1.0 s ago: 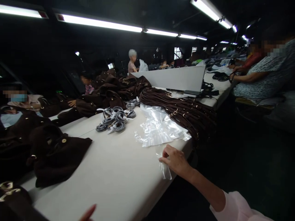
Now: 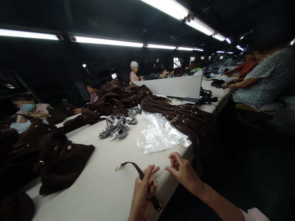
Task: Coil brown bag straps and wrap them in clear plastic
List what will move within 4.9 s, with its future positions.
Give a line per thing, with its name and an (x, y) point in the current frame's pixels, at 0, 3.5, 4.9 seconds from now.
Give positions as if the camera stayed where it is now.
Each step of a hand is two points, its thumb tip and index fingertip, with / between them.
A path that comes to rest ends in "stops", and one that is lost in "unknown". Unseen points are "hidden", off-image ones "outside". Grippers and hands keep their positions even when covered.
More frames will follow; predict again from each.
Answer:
brown strap with gold clasps: (144, 179) outside outside
clear plastic sleeve: (170, 165) outside outside
left hand: (150, 163)/(154, 167) outside outside

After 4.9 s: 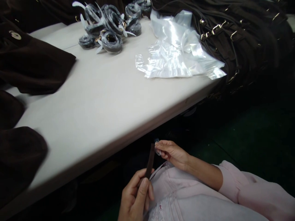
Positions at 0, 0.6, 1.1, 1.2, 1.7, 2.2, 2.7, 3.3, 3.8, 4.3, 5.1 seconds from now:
brown strap with gold clasps: (149, 165) (160, 170) (152, 153) (151, 155) (157, 164) (150, 160) (150, 159) (151, 154) (150, 154) (153, 163) (146, 157)
clear plastic sleeve: (158, 148) (154, 149) (155, 141) (160, 135) (158, 140) (155, 141) (152, 144) (153, 142) (150, 146) (156, 138) (150, 148)
left hand: (148, 177)/(152, 172) (156, 184)/(162, 184) (156, 154)/(158, 149) (153, 157)/(155, 150) (160, 167)/(158, 156) (152, 163)/(150, 152) (151, 161)/(150, 152) (152, 158)/(149, 148) (151, 154)/(147, 144) (153, 172)/(155, 169) (147, 162)/(150, 163)
right hand: (156, 144)/(158, 149) (152, 145)/(153, 148) (156, 138)/(155, 140) (161, 132)/(160, 135) (159, 134)/(158, 137) (156, 138)/(154, 141) (153, 145)/(151, 148) (151, 149)/(151, 152) (150, 150)/(153, 157) (157, 138)/(156, 139) (151, 149)/(149, 155)

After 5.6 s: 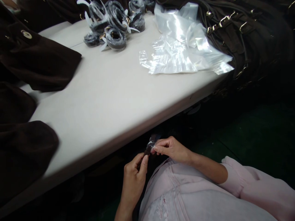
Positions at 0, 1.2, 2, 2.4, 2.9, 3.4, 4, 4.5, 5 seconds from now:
brown strap with gold clasps: (147, 152) (151, 154) (151, 151) (152, 151) (153, 149) (152, 149) (152, 155) (151, 151) (152, 164)
left hand: (148, 157)/(151, 159) (152, 157)/(155, 159) (153, 152)/(156, 156) (152, 152)/(151, 151) (154, 152)/(151, 143) (153, 151)/(151, 148) (153, 154)/(153, 150) (153, 152)/(151, 150) (150, 151)/(153, 153)
right hand: (153, 150)/(151, 155) (154, 139)/(152, 146) (150, 145)/(151, 151) (152, 145)/(148, 150) (155, 140)/(150, 149) (153, 143)/(155, 150) (155, 148)/(153, 150) (155, 153)/(155, 157) (155, 149)/(154, 148)

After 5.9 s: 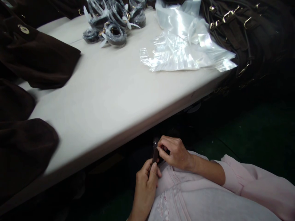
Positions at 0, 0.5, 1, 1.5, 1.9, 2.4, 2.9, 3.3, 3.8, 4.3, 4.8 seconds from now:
brown strap with gold clasps: (155, 156) (156, 155) (155, 155) (153, 155) (153, 154) (152, 155) (151, 155) (155, 153) (155, 150) (156, 150) (158, 149)
clear plastic sleeve: (156, 142) (159, 138) (159, 138) (156, 140) (156, 140) (154, 139) (154, 140) (158, 140) (157, 138) (158, 138) (161, 136)
left hand: (156, 163)/(160, 164) (158, 162)/(160, 160) (157, 160)/(159, 163) (153, 157)/(155, 146) (154, 156)/(153, 145) (153, 156)/(153, 149) (153, 156)/(152, 151) (156, 156)/(156, 152) (157, 152)/(154, 146) (158, 152)/(157, 154) (157, 151)/(158, 156)
right hand: (160, 147)/(161, 150) (162, 143)/(163, 146) (161, 152)/(161, 156) (160, 152)/(158, 154) (158, 155)/(159, 158) (158, 153)/(156, 152) (155, 152)/(156, 151) (160, 150)/(160, 153) (161, 154)/(162, 157) (158, 143)/(154, 145) (157, 144)/(152, 148)

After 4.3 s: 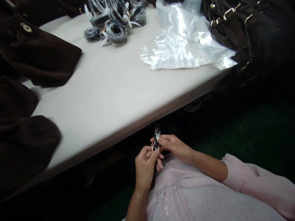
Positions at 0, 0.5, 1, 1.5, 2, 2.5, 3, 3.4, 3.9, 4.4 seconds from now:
brown strap with gold clasps: (156, 147) (157, 146) (153, 143) (154, 146) (155, 146) (161, 145) (165, 141) (165, 139) (164, 142) (164, 138)
clear plastic sleeve: (157, 136) (160, 134) (154, 135) (154, 139) (156, 138) (162, 134) (168, 129) (168, 134) (165, 136) (166, 132)
left hand: (158, 149)/(157, 152) (157, 148)/(157, 153) (153, 144)/(154, 148) (154, 147)/(155, 149) (155, 147)/(156, 148) (161, 150)/(165, 152) (163, 148)/(164, 150) (164, 140)/(165, 144) (165, 142)/(167, 145) (165, 140)/(168, 142)
right hand: (157, 140)/(153, 143) (157, 142)/(151, 146) (155, 150)/(151, 146) (158, 142)/(155, 143) (158, 148)/(156, 149) (165, 139)/(165, 141) (171, 132)/(171, 133) (171, 131)/(171, 133) (166, 142)/(166, 142) (170, 136)/(169, 139)

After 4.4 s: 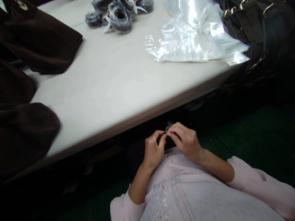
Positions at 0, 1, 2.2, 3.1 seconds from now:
brown strap with gold clasps: (165, 133) (193, 112) (218, 94) (210, 88)
clear plastic sleeve: (168, 127) (231, 85) (267, 78) (233, 78)
left hand: (166, 136)/(169, 137) (177, 131)/(172, 130) (202, 105)/(197, 117) (206, 93)/(197, 107)
right hand: (171, 132)/(170, 134) (246, 73)/(242, 81) (288, 66)/(268, 76) (244, 76)/(235, 87)

